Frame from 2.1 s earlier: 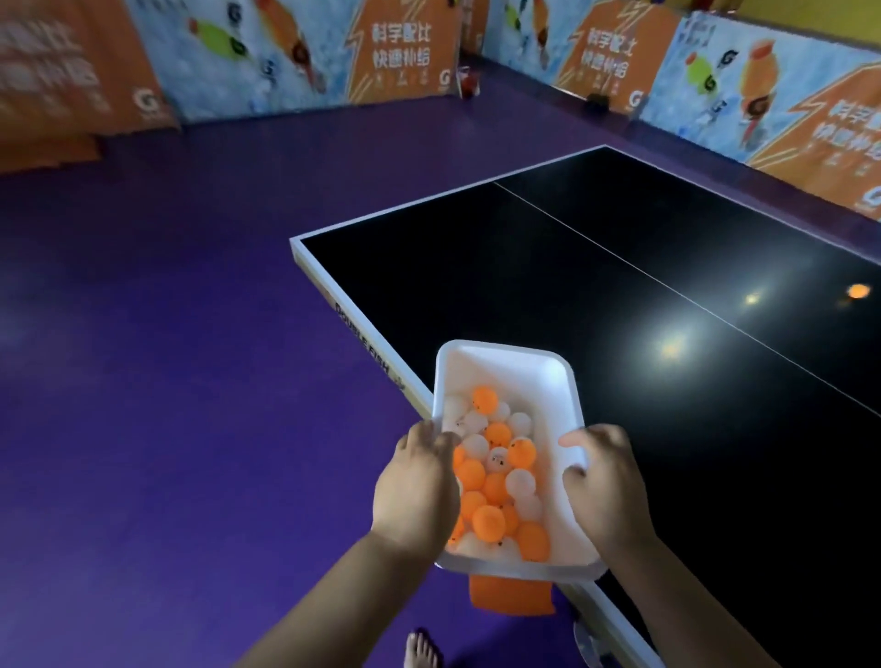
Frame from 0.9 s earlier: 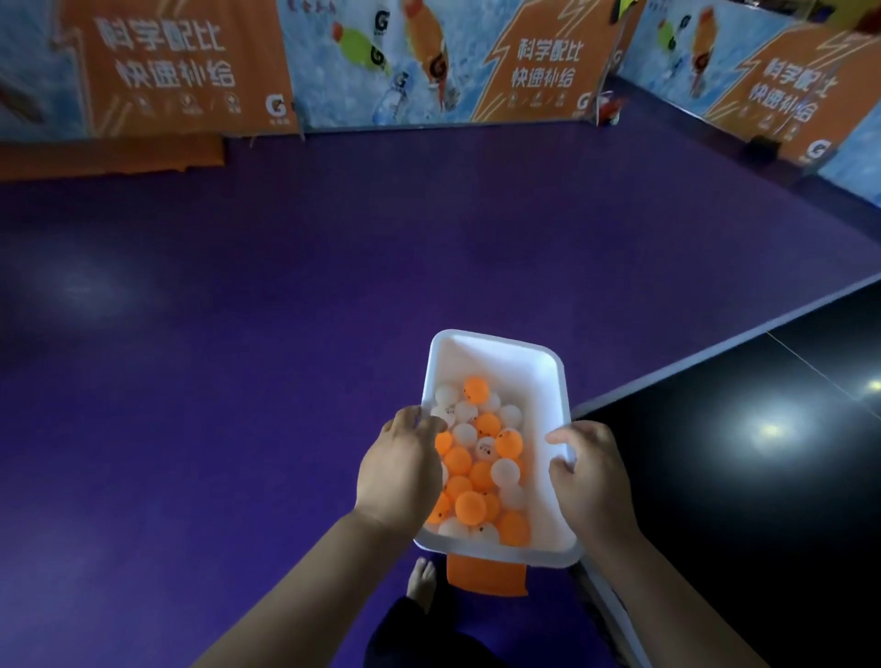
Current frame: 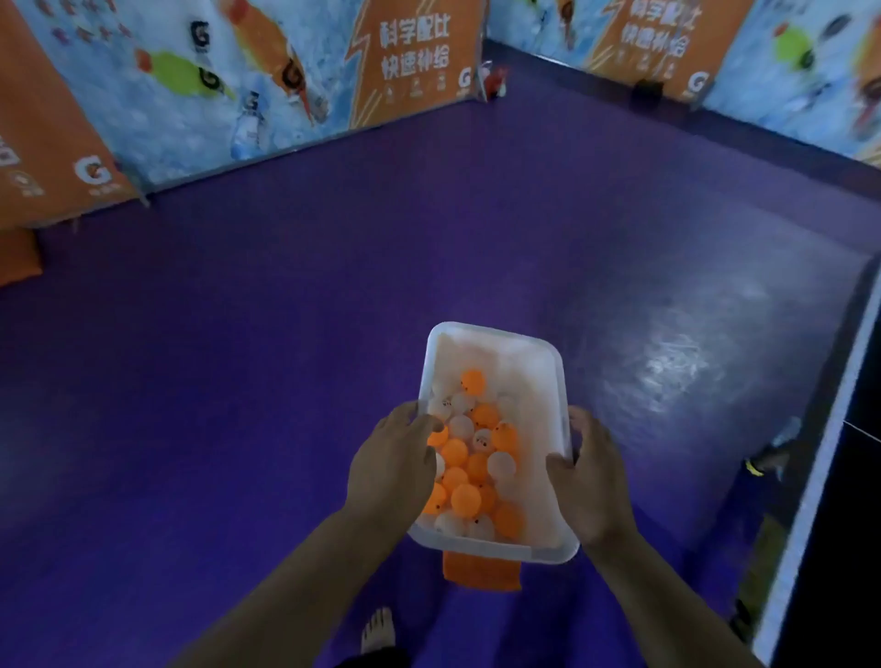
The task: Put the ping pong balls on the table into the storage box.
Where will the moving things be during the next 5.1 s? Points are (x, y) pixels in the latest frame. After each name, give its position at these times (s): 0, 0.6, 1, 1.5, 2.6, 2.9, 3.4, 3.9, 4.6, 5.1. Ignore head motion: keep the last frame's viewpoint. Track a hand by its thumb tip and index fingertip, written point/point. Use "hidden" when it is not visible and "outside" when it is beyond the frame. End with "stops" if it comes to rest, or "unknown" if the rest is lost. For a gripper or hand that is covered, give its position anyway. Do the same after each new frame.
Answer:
white plastic storage box: (493, 446) (607, 305) (673, 218) (709, 149) outside outside outside outside outside outside
left hand: (428, 433)/(438, 406) (560, 289)/(572, 273) (629, 211)/(633, 198) (675, 152)/(678, 149) (858, 130)/(855, 125) outside outside outside outside outside
right hand: (553, 451)/(558, 410) (650, 337)/(659, 322) (706, 243)/(719, 229) (734, 171)/(750, 160) outside outside outside outside outside outside

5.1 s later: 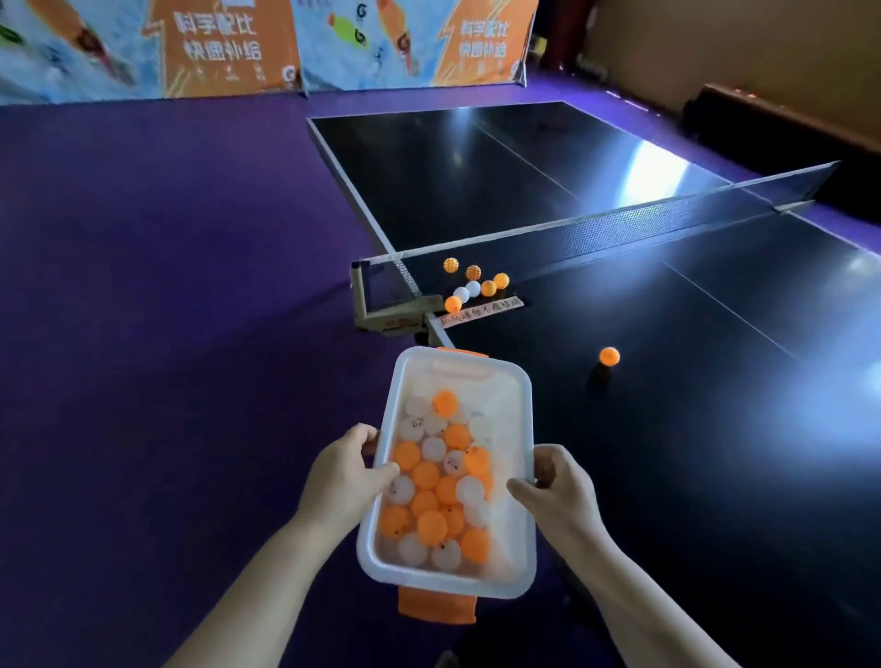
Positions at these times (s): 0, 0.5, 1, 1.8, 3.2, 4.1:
white plastic storage box: (452, 474) (511, 377) (528, 326) (531, 325) (568, 324) (568, 324)
left hand: (396, 465)/(389, 447) (473, 349)/(472, 338) (499, 288)/(502, 277) (506, 287)/(504, 291) (456, 317)/(456, 302) (451, 318)/(460, 290)
right hand: (513, 485)/(521, 463) (556, 379)/(566, 366) (561, 328)/(573, 317) (608, 361)/(611, 349) (544, 281)/(544, 271) (492, 286)/(491, 275)

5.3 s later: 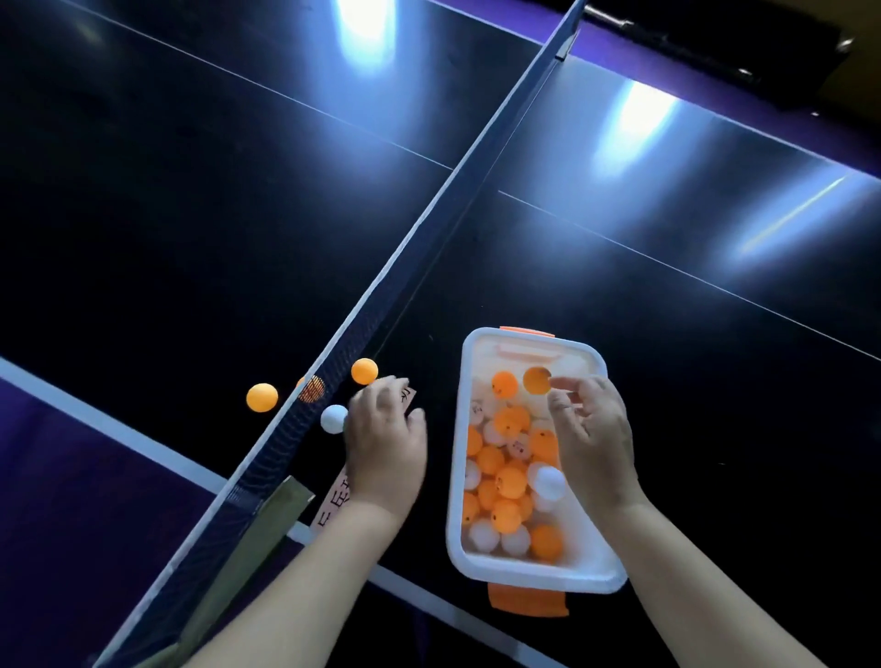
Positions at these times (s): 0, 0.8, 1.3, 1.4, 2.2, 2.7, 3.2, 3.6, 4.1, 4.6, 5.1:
white plastic storage box: (533, 461) (533, 461) (533, 461) (533, 461) (533, 461) (533, 461) (533, 461) (533, 461) (536, 465) (545, 483) (589, 651)
white ping pong ball: (335, 419) (358, 459) (381, 445) (408, 432) hidden hidden hidden hidden hidden hidden hidden
orange ping pong ball: (363, 370) (362, 370) (398, 350) (454, 364) hidden hidden hidden hidden hidden hidden hidden
orange ping pong ball: (262, 398) (262, 398) (262, 398) (262, 398) (270, 398) (284, 360) (297, 321) (529, 383) hidden hidden hidden
orange ping pong ball: (311, 390) (311, 390) (311, 390) (311, 390) (311, 390) (308, 387) (303, 280) (507, 356) hidden hidden hidden
left hand: (416, 408)/(402, 382) (344, 508)/(361, 465) (387, 442)/(372, 413) (421, 431)/(403, 403) (257, 346)/(258, 325) (302, 403)/(297, 362) (301, 283)/(295, 275) (522, 369)/(499, 338) (497, 450)/(467, 398) (496, 493)/(494, 481) (517, 663)/(520, 647)
right hand: (554, 387)/(543, 382) (355, 376)/(364, 351) (380, 356)/(385, 329) (439, 365)/(441, 340) (381, 354)/(365, 352) (349, 340)/(334, 340) (439, 355)/(424, 347) (565, 400)/(555, 395) (618, 451)/(615, 438) (621, 499)/(636, 469) outside

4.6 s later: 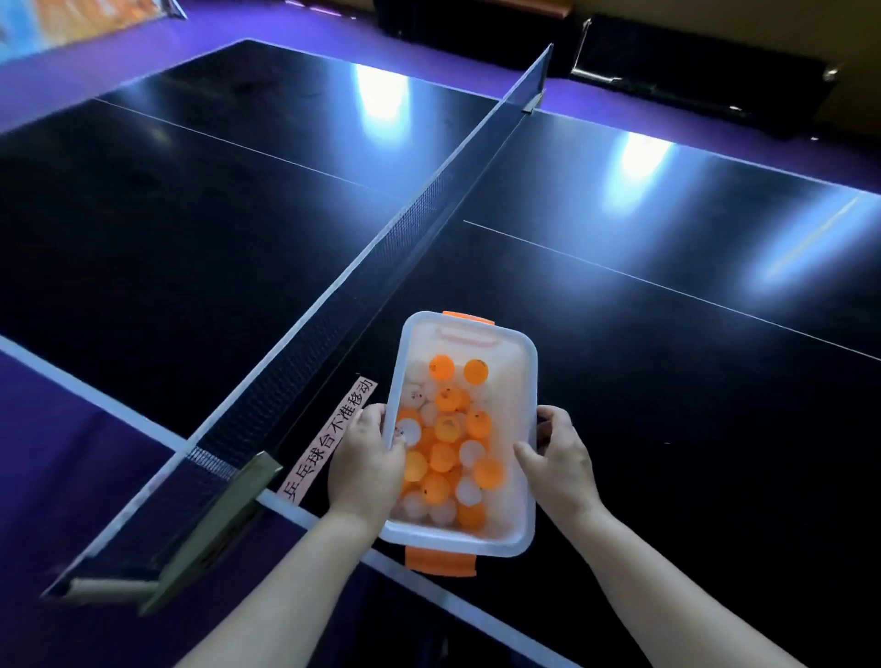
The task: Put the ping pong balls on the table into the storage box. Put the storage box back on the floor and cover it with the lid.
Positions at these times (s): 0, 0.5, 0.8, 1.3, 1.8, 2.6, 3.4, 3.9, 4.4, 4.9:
white plastic storage box: (458, 435) (471, 555) outside outside outside outside outside outside outside outside
left hand: (401, 432)/(399, 422) (389, 543)/(390, 530) outside outside unknown
right hand: (515, 441)/(527, 415) (530, 602)/(564, 571) outside outside unknown

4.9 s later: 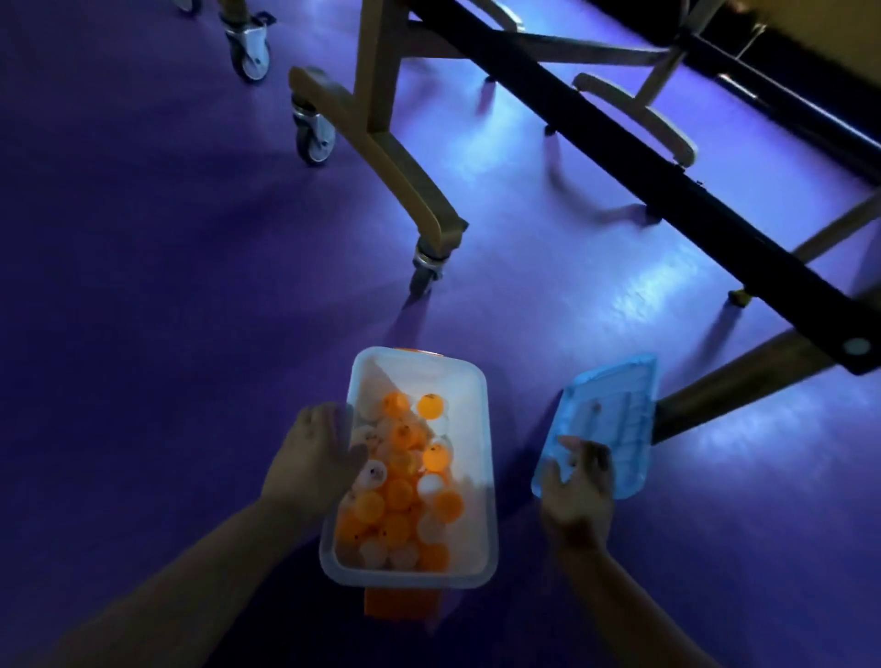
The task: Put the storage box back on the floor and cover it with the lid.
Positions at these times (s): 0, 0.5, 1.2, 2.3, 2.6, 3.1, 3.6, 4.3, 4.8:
white plastic storage box: (413, 468) (413, 468) (413, 468) (414, 529) (418, 526) (381, 471) (387, 457) stops
blue lid with orange handle: (603, 424) (599, 415) (450, 425) (420, 458) (425, 457) (414, 405) (391, 404) stops
left hand: (359, 449)/(346, 422) (395, 472)/(394, 428) (361, 413)/(378, 431) (353, 454)/(340, 430) (353, 452)/(346, 453) (327, 420)/(259, 388) (290, 438)/(281, 444) (284, 423)/(276, 428) (287, 421)/(280, 426)
right hand: (552, 453)/(560, 443) (635, 459)/(672, 462) (382, 516)/(397, 494) (481, 474)/(482, 472) (480, 457)/(480, 473) (442, 445)/(422, 455) (451, 434)/(490, 454) (471, 393)/(468, 400) (476, 394)/(481, 390)

